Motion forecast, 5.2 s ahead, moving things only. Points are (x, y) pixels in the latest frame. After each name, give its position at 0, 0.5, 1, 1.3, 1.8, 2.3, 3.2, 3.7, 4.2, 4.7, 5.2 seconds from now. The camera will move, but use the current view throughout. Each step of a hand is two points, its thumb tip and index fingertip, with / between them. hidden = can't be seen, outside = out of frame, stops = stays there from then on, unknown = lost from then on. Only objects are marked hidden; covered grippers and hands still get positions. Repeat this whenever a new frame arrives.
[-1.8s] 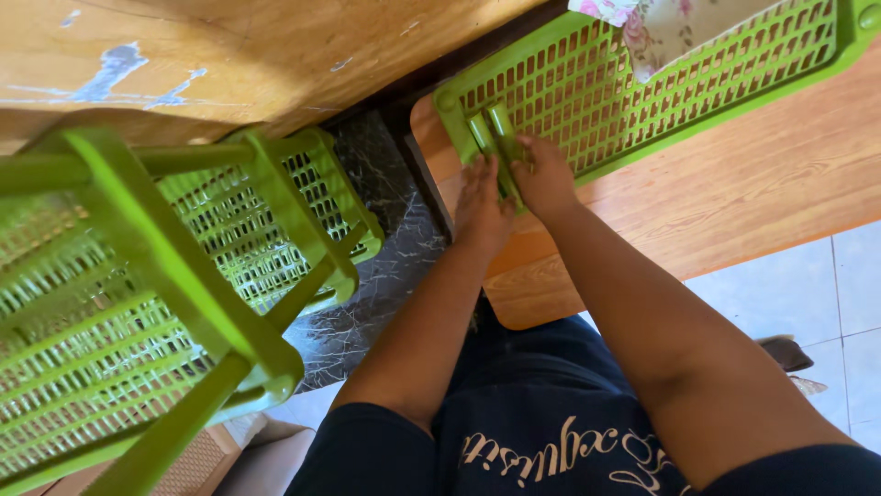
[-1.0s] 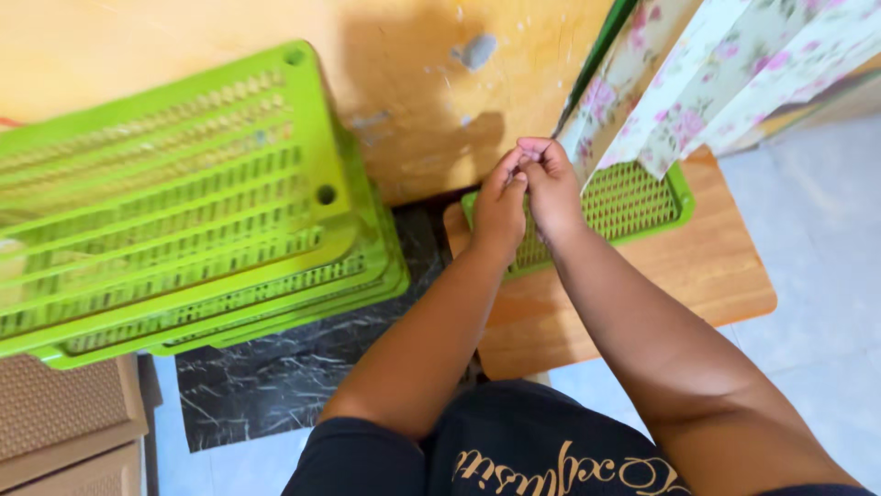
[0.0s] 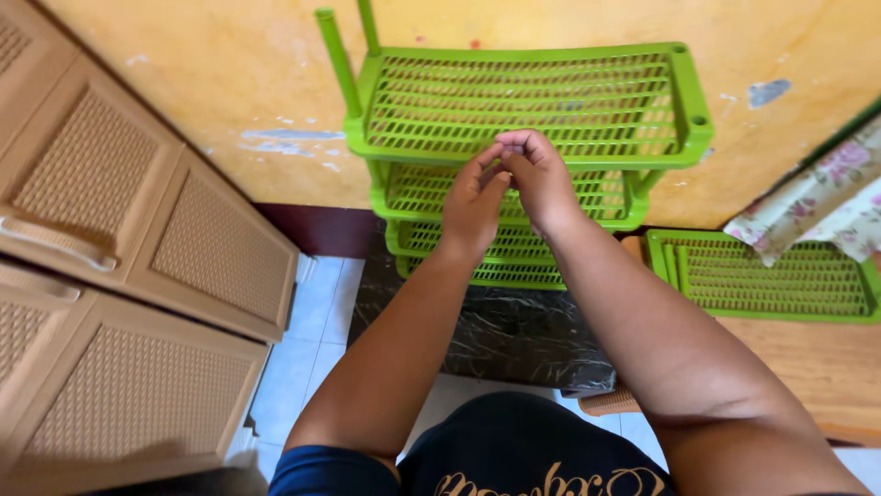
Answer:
green plastic tube: (339, 63) (339, 63) (339, 63) (342, 66) (358, 64) (369, 39) (849, 284) outside outside outside outside
left hand: (504, 179)/(502, 150) (427, 157)/(424, 135) (317, 97)/(313, 78) (305, 69)/(347, 54) (336, 76)/(367, 72) (366, 75)/(372, 51) (785, 272)/(806, 260) outside outside outside (818, 199)/(814, 193)
right hand: (506, 153)/(499, 142) (432, 139)/(424, 131) (394, 103)/(390, 94) (361, 73)/(362, 61) (349, 75)/(357, 72) (378, 51)/(381, 62) (815, 277)/(800, 266) outside outside outside (838, 200)/(817, 198)

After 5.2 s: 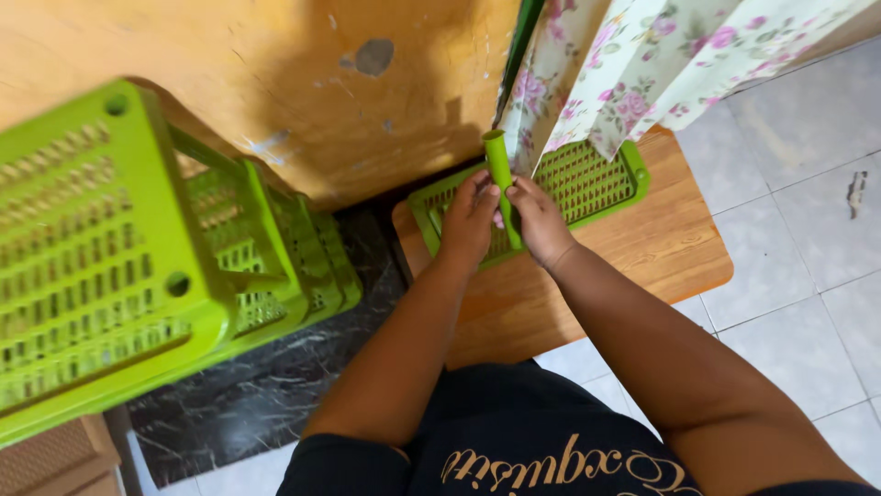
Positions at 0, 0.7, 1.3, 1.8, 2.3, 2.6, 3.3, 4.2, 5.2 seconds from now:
green plastic tube: (504, 190) (472, 217) (461, 219) (505, 206) stops
left hand: (496, 191)/(497, 175) (464, 219)/(451, 202) (469, 240)/(457, 212) (472, 240)/(460, 211) (489, 249)/(489, 214) (510, 273)/(519, 224) (505, 360)/(521, 317) (122, 397)/outside outside
right hand: (510, 190)/(495, 190) (473, 218)/(475, 219) (464, 224)/(467, 213) (477, 222)/(475, 214) (492, 230)/(490, 232) (509, 254)/(514, 244) (513, 341)/(524, 327) (76, 364)/(40, 353) outside

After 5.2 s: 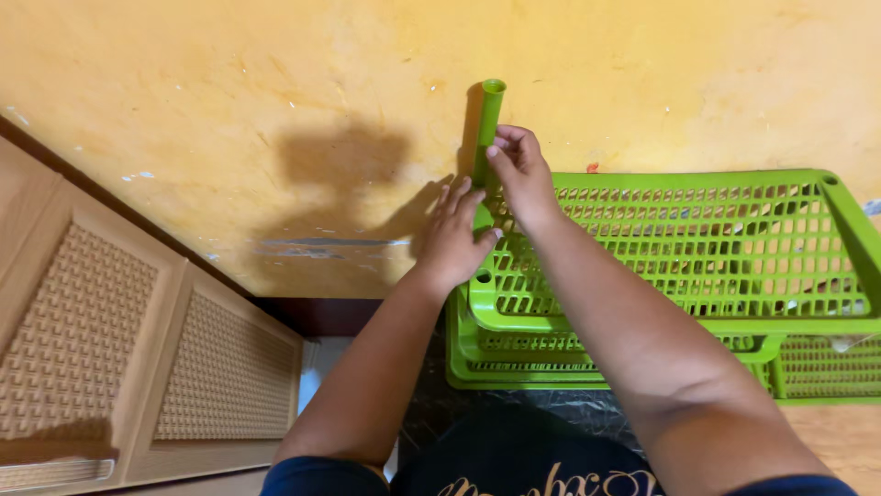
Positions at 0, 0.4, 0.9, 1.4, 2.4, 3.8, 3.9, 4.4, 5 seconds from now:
green plastic tube: (486, 134) (489, 121) (496, 106) (656, 148) outside outside outside (848, 308) (792, 312)
left hand: (499, 233)/(482, 186) (505, 230)/(474, 175) (500, 230)/(469, 168) (570, 239)/(560, 181) outside outside/(874, 291) (871, 319)/(846, 293) (778, 336)/(757, 315) (757, 344)/(745, 312)
right hand: (492, 150)/(496, 132) (476, 128)/(479, 131) (486, 109)/(486, 115) (628, 151)/(619, 154) outside outside outside (791, 325)/(792, 317) (749, 331)/(757, 317)

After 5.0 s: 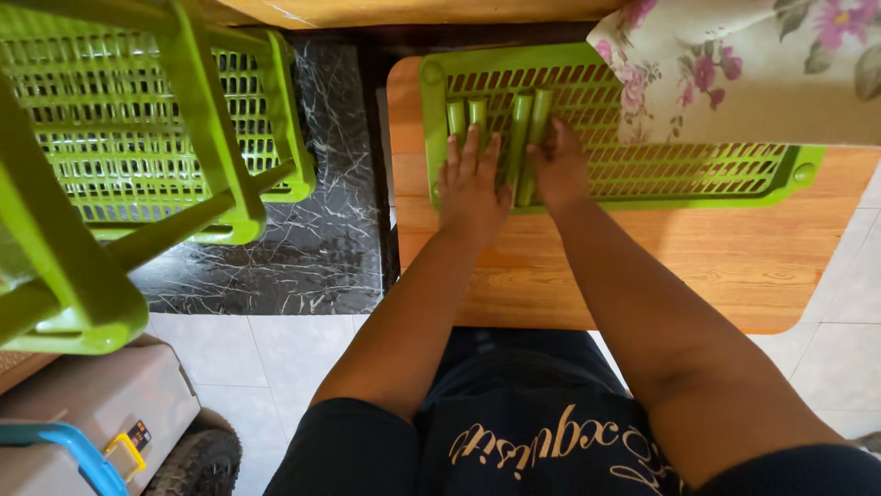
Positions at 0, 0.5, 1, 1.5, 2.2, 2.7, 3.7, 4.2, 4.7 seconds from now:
green plastic tube: (534, 146) (513, 141) (556, 157) stops
left hand: (506, 191)/(493, 134) (504, 191)/(494, 136) (503, 192)/(493, 135) (557, 266)/(595, 194) outside unknown
right hand: (533, 148)/(553, 119) (518, 164)/(526, 128) (537, 174)/(539, 143) (593, 252)/(607, 209) outside unknown

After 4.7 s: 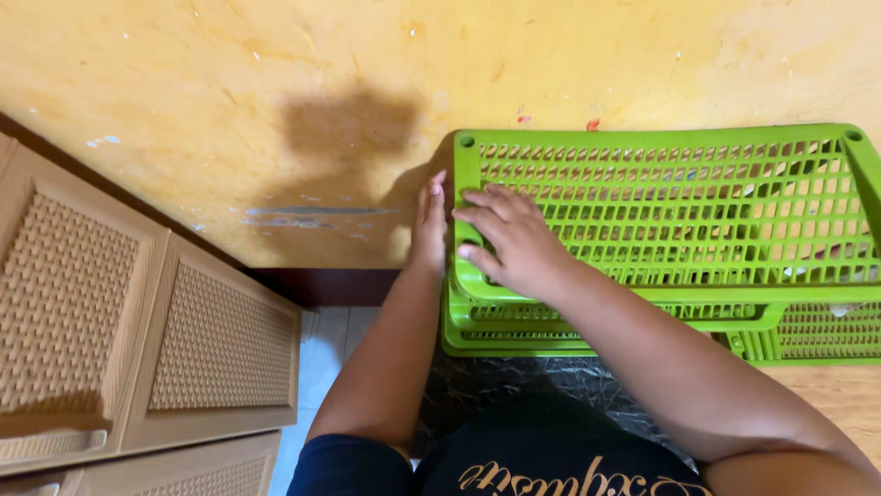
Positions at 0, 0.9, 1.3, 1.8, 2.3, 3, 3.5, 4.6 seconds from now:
green slotted plastic shelf tray: (663, 211) (664, 217) (669, 215) (659, 200) (667, 192) (667, 192) (644, 183) (634, 182)
left hand: (434, 185)/(448, 173) (472, 173)/(474, 146) (471, 135)/(488, 144) (456, 142)/(445, 124) (615, 227)/(610, 181) (871, 304)/outside outside outside
right hand: (461, 253)/(459, 210) (459, 216)/(462, 203) (456, 219)/(464, 204) (475, 220)/(473, 186) (600, 221)/(600, 200) outside outside/(813, 206) (826, 136)/(796, 123)

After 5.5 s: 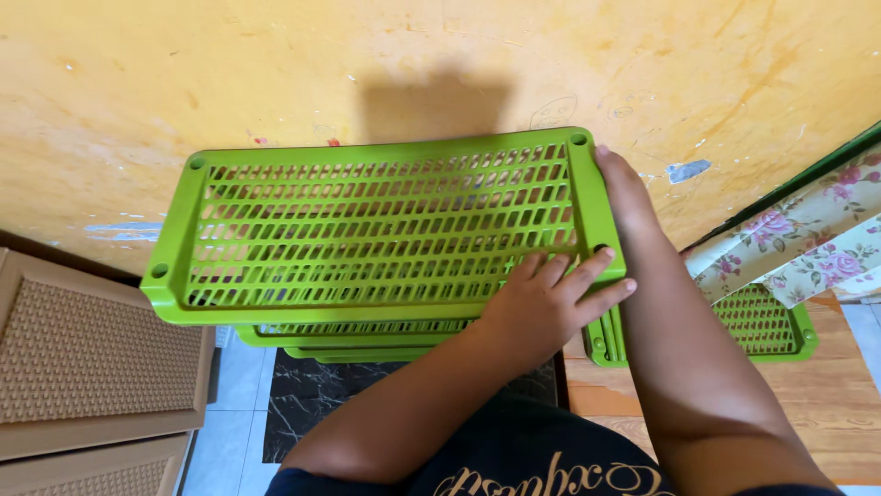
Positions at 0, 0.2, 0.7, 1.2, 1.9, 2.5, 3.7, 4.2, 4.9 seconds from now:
green slotted plastic shelf tray: (388, 229) (380, 231) (412, 240) (421, 264) (431, 261) (501, 316) outside (833, 462) (744, 390)
left hand: (582, 306)/(624, 285) (579, 307)/(598, 288) (437, 316)/(427, 263) (249, 297)/(212, 248) (180, 259)/(188, 219) (224, 284)/(238, 228) (679, 426)/(664, 385) (663, 398)/(640, 366) (623, 392)/(602, 370)
right hand: (595, 152)/(558, 158) (597, 198)/(570, 192) (618, 222)/(609, 215) (635, 251)/(645, 238) (676, 276)/(682, 260) (836, 399)/(839, 390) outside outside (861, 446)/(847, 442)

